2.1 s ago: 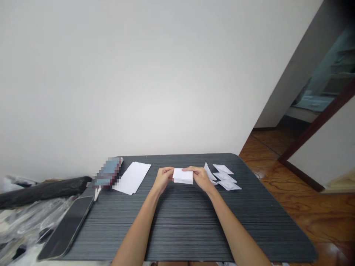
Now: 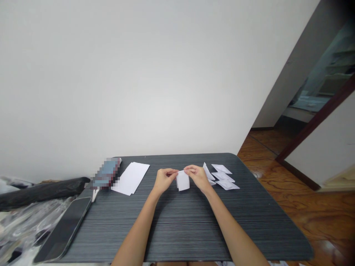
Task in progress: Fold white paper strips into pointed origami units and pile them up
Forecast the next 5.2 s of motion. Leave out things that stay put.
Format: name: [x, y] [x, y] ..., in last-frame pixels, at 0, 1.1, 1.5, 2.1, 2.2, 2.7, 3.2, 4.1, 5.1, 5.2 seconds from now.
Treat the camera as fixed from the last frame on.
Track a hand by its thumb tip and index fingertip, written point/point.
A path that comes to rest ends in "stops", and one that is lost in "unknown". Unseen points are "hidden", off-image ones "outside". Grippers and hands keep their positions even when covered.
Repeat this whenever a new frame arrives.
white folded paper sheet: [183, 180] [175, 173] [185, 172] [189, 177] [188, 177] [187, 169] [188, 173] [187, 173] [184, 174] [184, 174]
left hand: [178, 174]/[181, 173] [167, 166]/[169, 167] [177, 171]/[179, 164] [181, 179]/[183, 177] [181, 177]/[183, 177] [181, 173]/[182, 171] [182, 174]/[182, 173] [183, 172]/[183, 172] [178, 175]/[182, 175] [178, 174]/[179, 179]
right hand: [185, 171]/[184, 169] [183, 169]/[180, 175] [189, 167]/[187, 174] [190, 168]/[190, 175] [190, 168]/[188, 174] [189, 170]/[189, 172] [189, 168]/[192, 171] [186, 172]/[188, 161] [189, 172]/[183, 171] [187, 173]/[185, 175]

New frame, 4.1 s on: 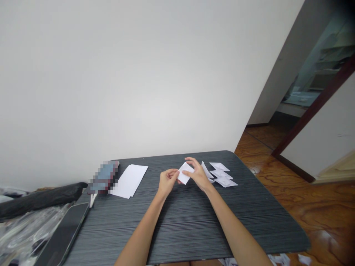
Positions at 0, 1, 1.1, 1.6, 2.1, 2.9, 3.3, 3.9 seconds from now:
white folded paper sheet: [185, 173] [182, 174] [182, 174] [184, 179] [186, 181] [186, 179] [184, 180] [180, 175]
left hand: [181, 172]/[181, 172] [176, 175]/[181, 175] [176, 174]/[178, 179] [176, 169]/[179, 180] [179, 173]/[180, 179] [181, 176]/[181, 183] [181, 174]/[182, 181] [177, 172]/[179, 170]
right hand: [184, 172]/[186, 161] [187, 171]/[181, 171] [186, 173]/[183, 175] [185, 177]/[179, 175] [187, 178]/[183, 180] [185, 175]/[183, 178] [184, 173]/[182, 179] [182, 172]/[181, 170]

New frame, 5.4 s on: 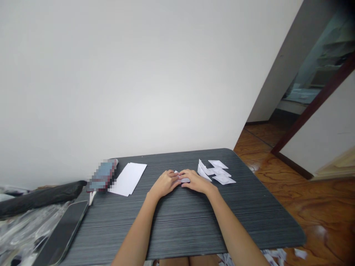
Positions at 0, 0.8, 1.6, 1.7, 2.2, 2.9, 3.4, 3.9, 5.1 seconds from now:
white folded paper sheet: [182, 178] [178, 178] [177, 176] [177, 175] [178, 176] [177, 177] [177, 175] stops
left hand: [181, 182]/[183, 179] [174, 182]/[180, 179] [171, 177]/[174, 179] [170, 176]/[173, 177] [172, 179]/[175, 179] [169, 176]/[173, 174] [173, 185]/[177, 180] [174, 178]/[172, 174] [169, 174]/[171, 174]
right hand: [182, 186]/[178, 180] [182, 179]/[179, 181] [184, 178]/[183, 180] [184, 177]/[182, 178] [185, 177]/[182, 179] [185, 175]/[181, 172] [185, 186]/[178, 179] [182, 176]/[182, 173] [184, 174]/[182, 174]

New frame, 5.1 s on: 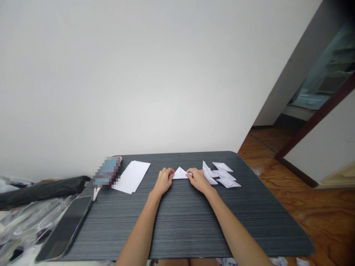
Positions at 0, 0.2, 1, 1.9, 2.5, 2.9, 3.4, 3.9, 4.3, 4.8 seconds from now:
white folded paper sheet: [180, 174] [180, 175] [180, 176] [180, 167] [179, 172] [181, 168] [180, 173] [181, 176] [183, 182] [181, 170]
left hand: [173, 174]/[175, 174] [172, 176]/[175, 175] [172, 183]/[176, 181] [169, 167]/[175, 168] [173, 170]/[176, 170] [174, 173]/[177, 165] [174, 173]/[177, 172] [173, 174]/[176, 172] [176, 177]/[178, 177] [174, 172]/[173, 171]
right hand: [188, 174]/[186, 174] [189, 175]/[186, 173] [193, 179]/[190, 178] [186, 170]/[184, 170] [187, 172]/[184, 173] [187, 170]/[186, 171] [187, 173]/[185, 174] [192, 172]/[188, 170] [191, 179]/[190, 178] [193, 170]/[189, 168]

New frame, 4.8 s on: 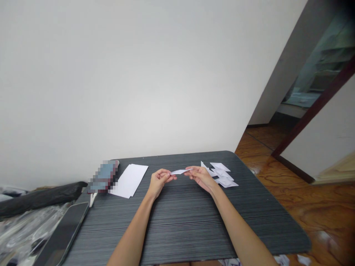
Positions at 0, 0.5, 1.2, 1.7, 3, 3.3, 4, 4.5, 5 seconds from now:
left hand: [171, 174]/[171, 173] [168, 175]/[169, 178] [177, 190]/[175, 186] [177, 177]/[177, 177] [181, 176]/[182, 178] [179, 173]/[180, 171] [174, 169]/[176, 167] [179, 173]/[177, 166] [181, 174]/[182, 170]
right hand: [190, 172]/[186, 169] [187, 173]/[186, 176] [187, 188]/[185, 179] [191, 172]/[188, 173] [182, 172]/[180, 179] [183, 171]/[182, 176] [185, 170]/[180, 166] [183, 172]/[180, 168] [184, 172]/[185, 173]

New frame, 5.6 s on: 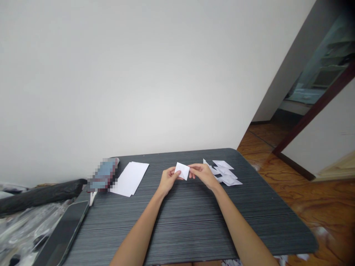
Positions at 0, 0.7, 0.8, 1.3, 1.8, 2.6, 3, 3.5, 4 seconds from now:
left hand: [181, 172]/[184, 169] [182, 172]/[185, 170] [182, 171]/[185, 169] [181, 179]/[183, 172] [179, 177]/[183, 175] [177, 175]/[176, 177] [175, 175]/[175, 175] [173, 174]/[176, 172] [179, 176]/[180, 173]
right hand: [189, 169]/[185, 167] [189, 168]/[188, 172] [190, 168]/[189, 171] [189, 171]/[191, 173] [189, 176]/[188, 177] [187, 175]/[186, 176] stops

